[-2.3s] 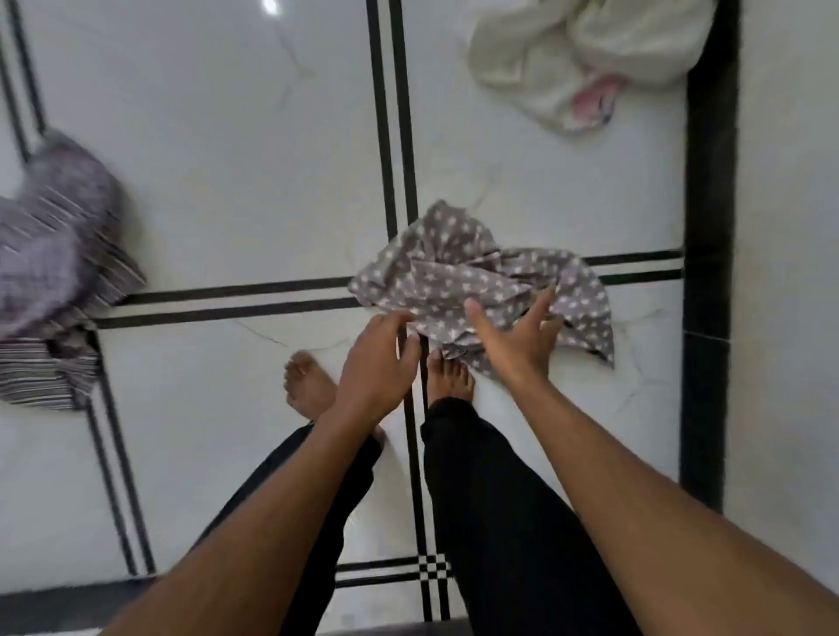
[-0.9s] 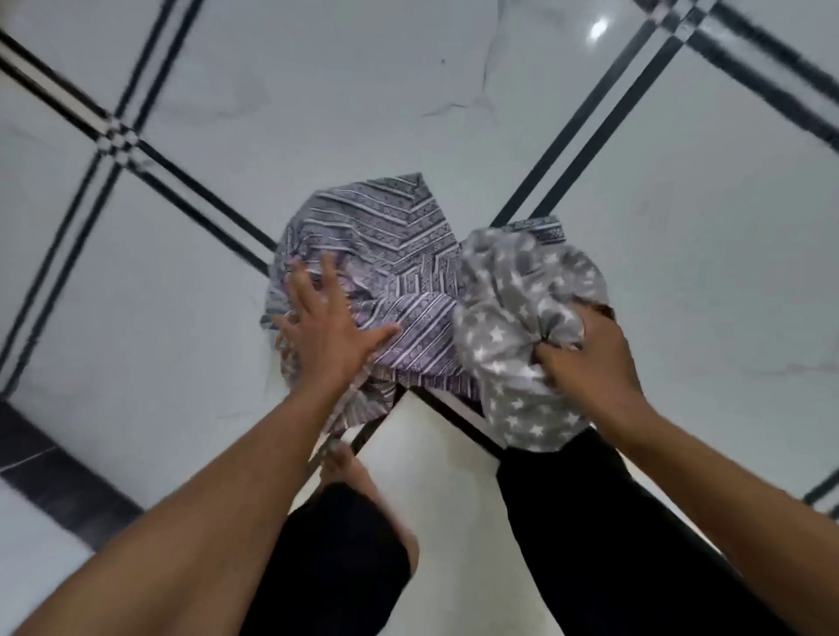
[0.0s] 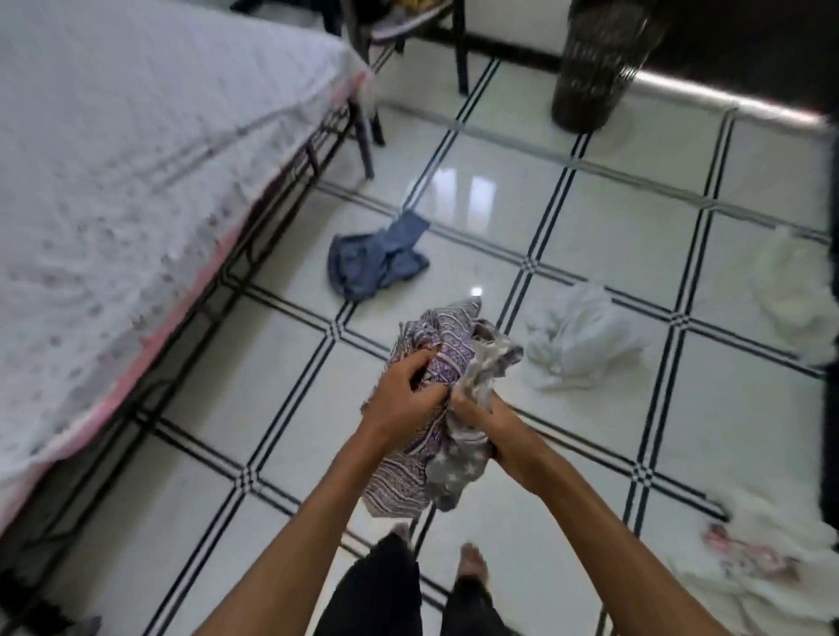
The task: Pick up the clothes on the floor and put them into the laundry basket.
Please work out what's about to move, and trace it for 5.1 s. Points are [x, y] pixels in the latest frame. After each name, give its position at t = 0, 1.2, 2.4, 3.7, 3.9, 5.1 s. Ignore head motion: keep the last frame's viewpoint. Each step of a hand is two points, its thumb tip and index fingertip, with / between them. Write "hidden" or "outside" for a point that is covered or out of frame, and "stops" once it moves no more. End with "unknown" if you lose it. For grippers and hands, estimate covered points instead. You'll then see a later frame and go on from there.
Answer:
grey star-print cloth: [469, 413] outside hidden hidden hidden [619, 41]
purple striped cloth: [422, 393] outside [582, 44] [643, 137] [636, 140] [607, 21]
round brown basket lid: hidden outside [617, 13] [673, 153] [670, 145] [667, 157]
left hand: [440, 388]/[448, 377] outside [597, 19]/[590, 23] [645, 127]/[643, 125] [642, 129]/[638, 133] [597, 30]/[594, 35]
right hand: [443, 395]/[435, 395] outside [620, 51]/[615, 61] [656, 171]/[650, 175] [649, 154]/[638, 170] [643, 41]/[656, 49]

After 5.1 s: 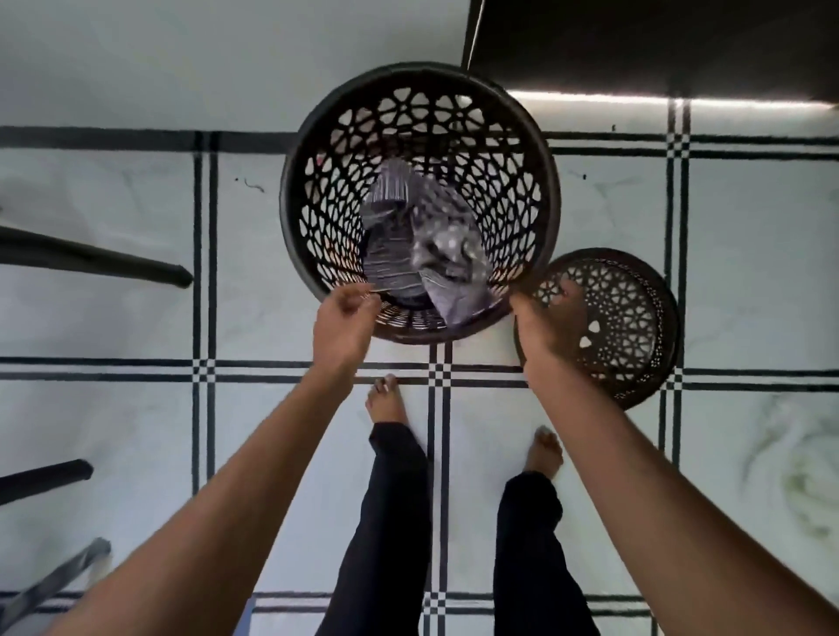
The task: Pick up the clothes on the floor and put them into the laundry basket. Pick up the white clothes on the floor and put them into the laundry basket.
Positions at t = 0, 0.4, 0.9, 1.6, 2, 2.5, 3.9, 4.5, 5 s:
brown perforated laundry basket: [419, 203] [420, 203] [416, 291] [430, 293] stops
plain cream cloth: [797, 472] [797, 472] [797, 472] [797, 472] [797, 472] [797, 472] outside outside outside
left hand: [373, 297]/[372, 294] [364, 322]/[333, 306] [362, 417]/[322, 399] [731, 553]/[747, 562] outside [831, 474]/[795, 428] outside outside outside
right hand: [511, 292]/[548, 282] [475, 318]/[494, 308] [484, 405]/[488, 398] [779, 589]/[764, 586] outside outside outside outside outside

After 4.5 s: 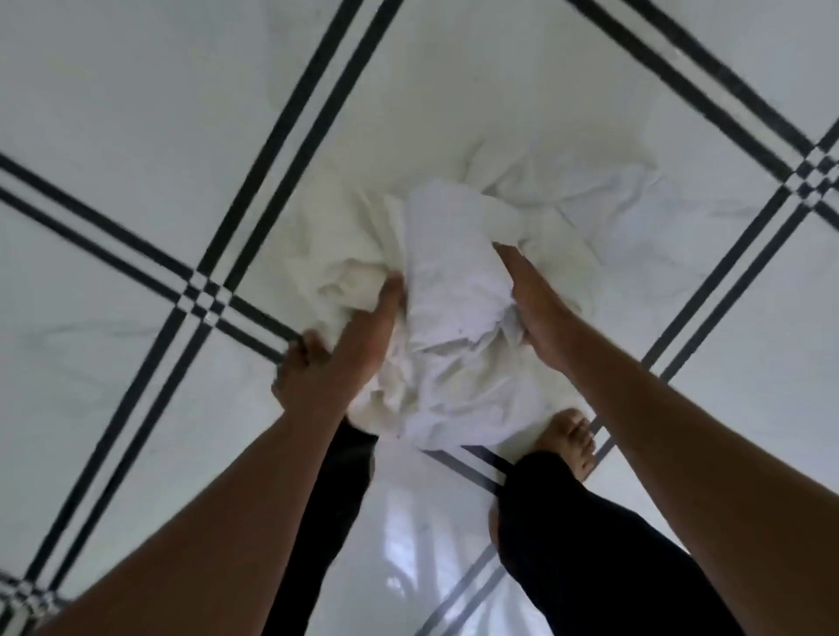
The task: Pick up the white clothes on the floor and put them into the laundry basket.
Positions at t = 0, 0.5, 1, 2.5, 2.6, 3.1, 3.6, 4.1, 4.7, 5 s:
plain cream cloth: [347, 269] outside hidden outside stops
plain white cloth: [459, 295] hidden hidden outside outside outside outside outside outside outside

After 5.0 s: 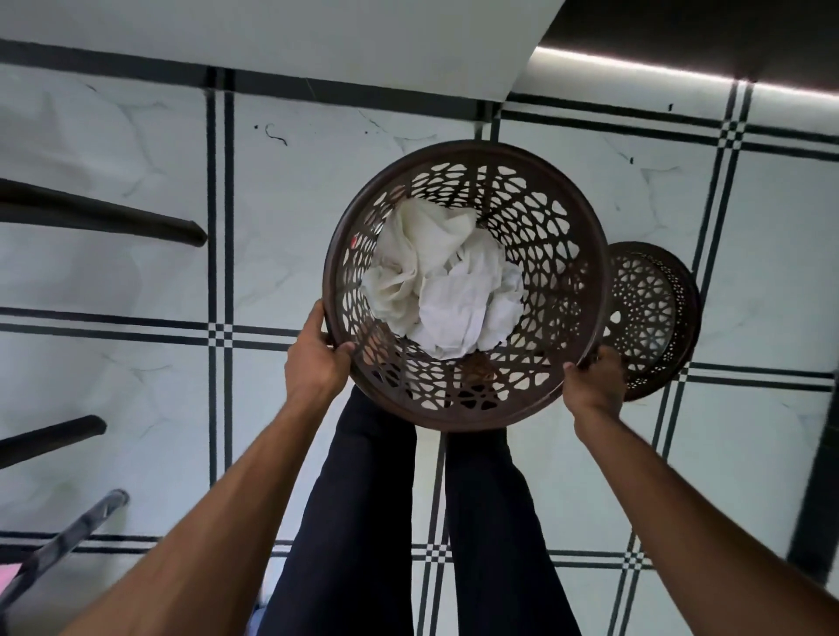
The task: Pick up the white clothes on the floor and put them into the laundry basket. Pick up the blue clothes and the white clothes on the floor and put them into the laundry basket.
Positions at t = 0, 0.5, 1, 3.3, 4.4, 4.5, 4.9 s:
blue denim garment: [284, 561] [284, 561] [284, 561] outside outside outside outside
left hand: [352, 345]/[338, 301] [402, 431]/[409, 421] outside outside outside outside outside
right hand: [561, 361]/[582, 348] [467, 405]/[449, 383] [301, 626]/[302, 618] outside outside outside outside

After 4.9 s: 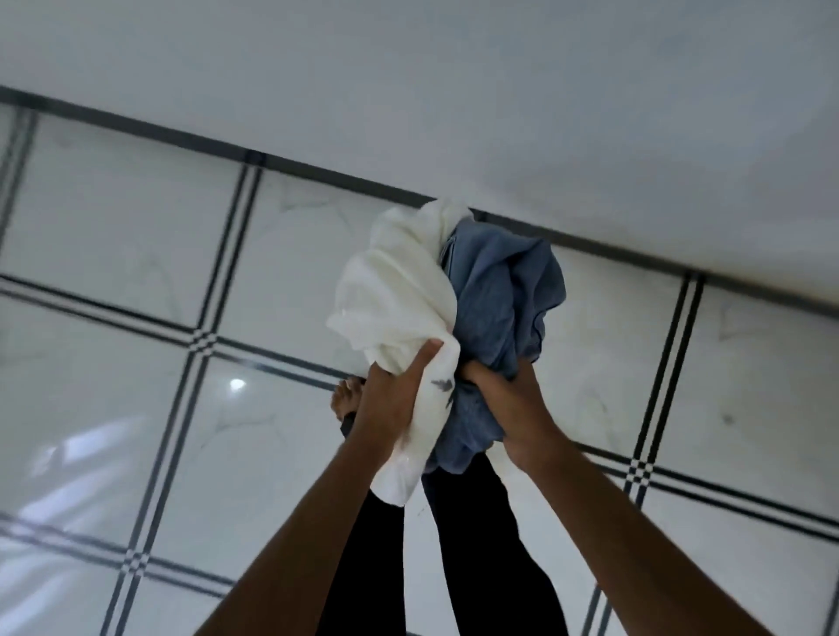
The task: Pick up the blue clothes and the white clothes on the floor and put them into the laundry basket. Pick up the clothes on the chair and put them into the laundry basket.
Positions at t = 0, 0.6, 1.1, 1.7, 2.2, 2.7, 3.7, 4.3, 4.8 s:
blue denim garment: [498, 321] hidden hidden outside outside outside outside outside outside
white garment with pink print: [397, 321] hidden hidden outside outside outside outside outside outside

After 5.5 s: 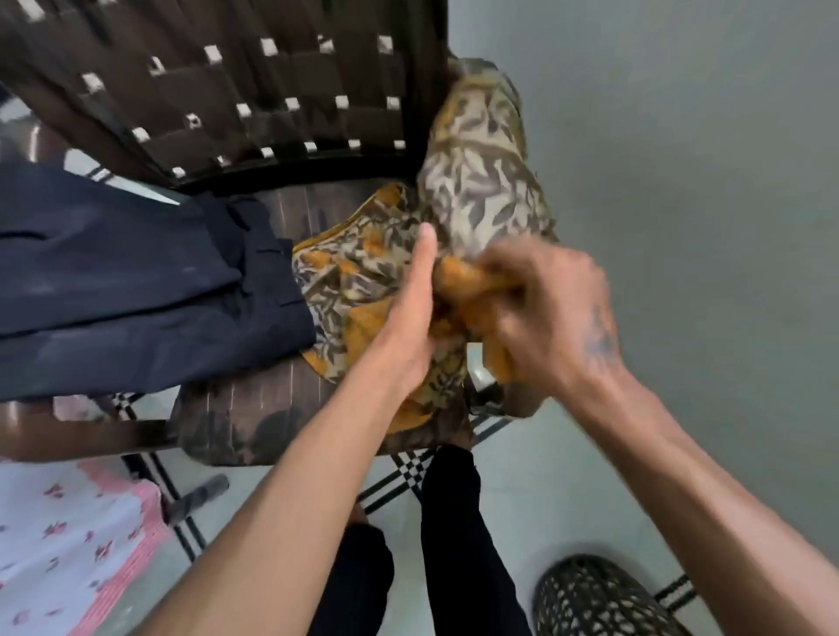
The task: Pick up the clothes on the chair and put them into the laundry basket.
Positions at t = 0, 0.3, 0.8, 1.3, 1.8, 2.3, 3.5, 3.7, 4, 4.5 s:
yellow leaf-patterned cloth: [433, 262] [437, 277] [239, 317] [204, 320] [202, 473] outside outside outside outside outside
dark navy trousers: [144, 288] [144, 288] [144, 288] [119, 271] [126, 365] outside outside outside outside outside
left hand: [438, 228]/[476, 259] [341, 292]/[349, 271] outside outside outside outside outside outside outside outside
right hand: [497, 299]/[474, 278] [363, 344]/[359, 227] [140, 323]/[148, 276] [93, 334]/[118, 286] [102, 528]/[114, 472] outside outside outside outside outside

